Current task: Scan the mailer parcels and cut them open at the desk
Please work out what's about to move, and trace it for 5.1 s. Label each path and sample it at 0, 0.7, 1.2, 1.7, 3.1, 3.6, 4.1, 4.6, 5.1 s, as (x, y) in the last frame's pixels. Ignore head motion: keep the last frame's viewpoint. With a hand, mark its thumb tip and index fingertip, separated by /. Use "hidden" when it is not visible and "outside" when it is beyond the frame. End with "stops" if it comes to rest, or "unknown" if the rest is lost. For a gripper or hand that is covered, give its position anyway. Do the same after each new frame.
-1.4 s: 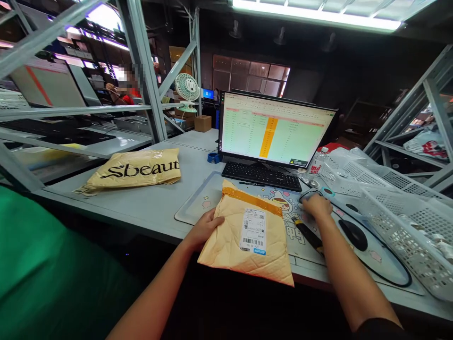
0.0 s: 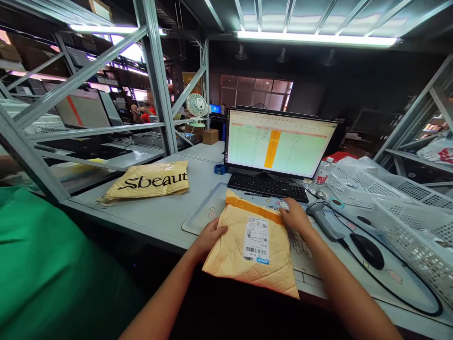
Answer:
yellow mailer with orange tape strip: (252, 244) (240, 221) (255, 221) (265, 219) (248, 226) (258, 235) (249, 222) (238, 266) (258, 293)
black and yellow utility knife: (320, 250) (319, 250) (320, 223) hidden (326, 248) (324, 267) stops
left hand: (232, 228)/(232, 221) (232, 196)/(233, 195) (244, 190)/(238, 188) (241, 181)/(240, 182) (227, 186)/(222, 192) (250, 204)/(244, 209) (218, 205)/(210, 216) (245, 201)/(244, 197) (251, 260)/(247, 237)
right hand: (283, 208)/(284, 200) (310, 217)/(312, 210) (296, 189)/(302, 183) unknown

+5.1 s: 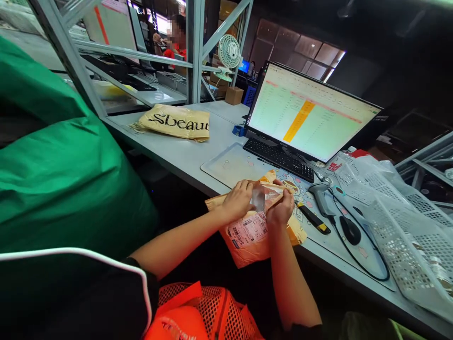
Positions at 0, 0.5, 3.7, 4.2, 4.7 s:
left hand: (252, 205)/(253, 188) (260, 217)/(266, 209) (273, 184)/(267, 176) (271, 206)/(270, 210) (270, 208)/(269, 211)

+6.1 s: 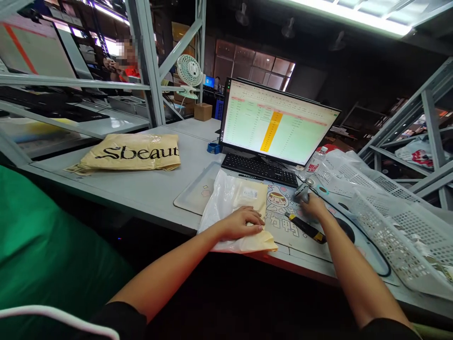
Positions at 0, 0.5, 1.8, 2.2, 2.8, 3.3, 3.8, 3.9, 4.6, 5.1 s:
yellow Sbeauty mailer with 3857 sticker: (132, 153) (132, 153) hidden hidden hidden (229, 215) (232, 170) (235, 156) (245, 213) (247, 214)
gray handheld barcode scanner: (303, 193) (313, 201) (313, 201) (313, 201) (313, 201) (308, 199) (305, 196) (306, 195) (307, 197) (321, 181)
pale yellow item in translucent plastic bag: (238, 212) (239, 212) (359, 329) hidden hidden hidden hidden hidden hidden hidden
right hand: (301, 202)/(306, 198) (274, 182)/(280, 178) (393, 302)/(391, 294) unknown

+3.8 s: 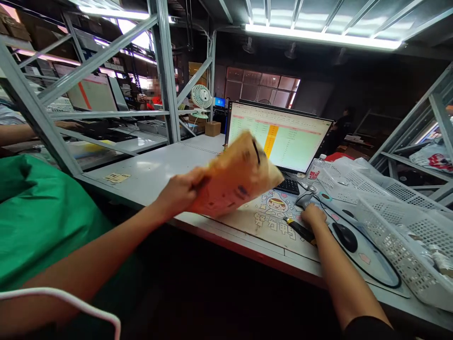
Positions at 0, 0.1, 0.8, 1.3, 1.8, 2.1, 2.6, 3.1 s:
yellow Sbeauty mailer with 3857 sticker: (235, 178) (238, 165) (248, 218) (249, 219) (249, 222) (248, 225) (246, 226) (242, 229)
gray handheld barcode scanner: (306, 201) (306, 201) (307, 203) (308, 183) (299, 188) (310, 200) (313, 208) (313, 208)
left hand: (203, 185)/(210, 176) (211, 170)/(209, 168) (230, 204)/(229, 208) (229, 204)/(230, 207) (228, 204)/(230, 208) stops
right hand: (303, 215)/(310, 206) (304, 215)/(310, 206) (306, 215)/(310, 212) (307, 196)/(323, 202) (298, 198)/(308, 203) (304, 206)/(308, 206) (280, 181)/(284, 177) (271, 187)/(278, 179)

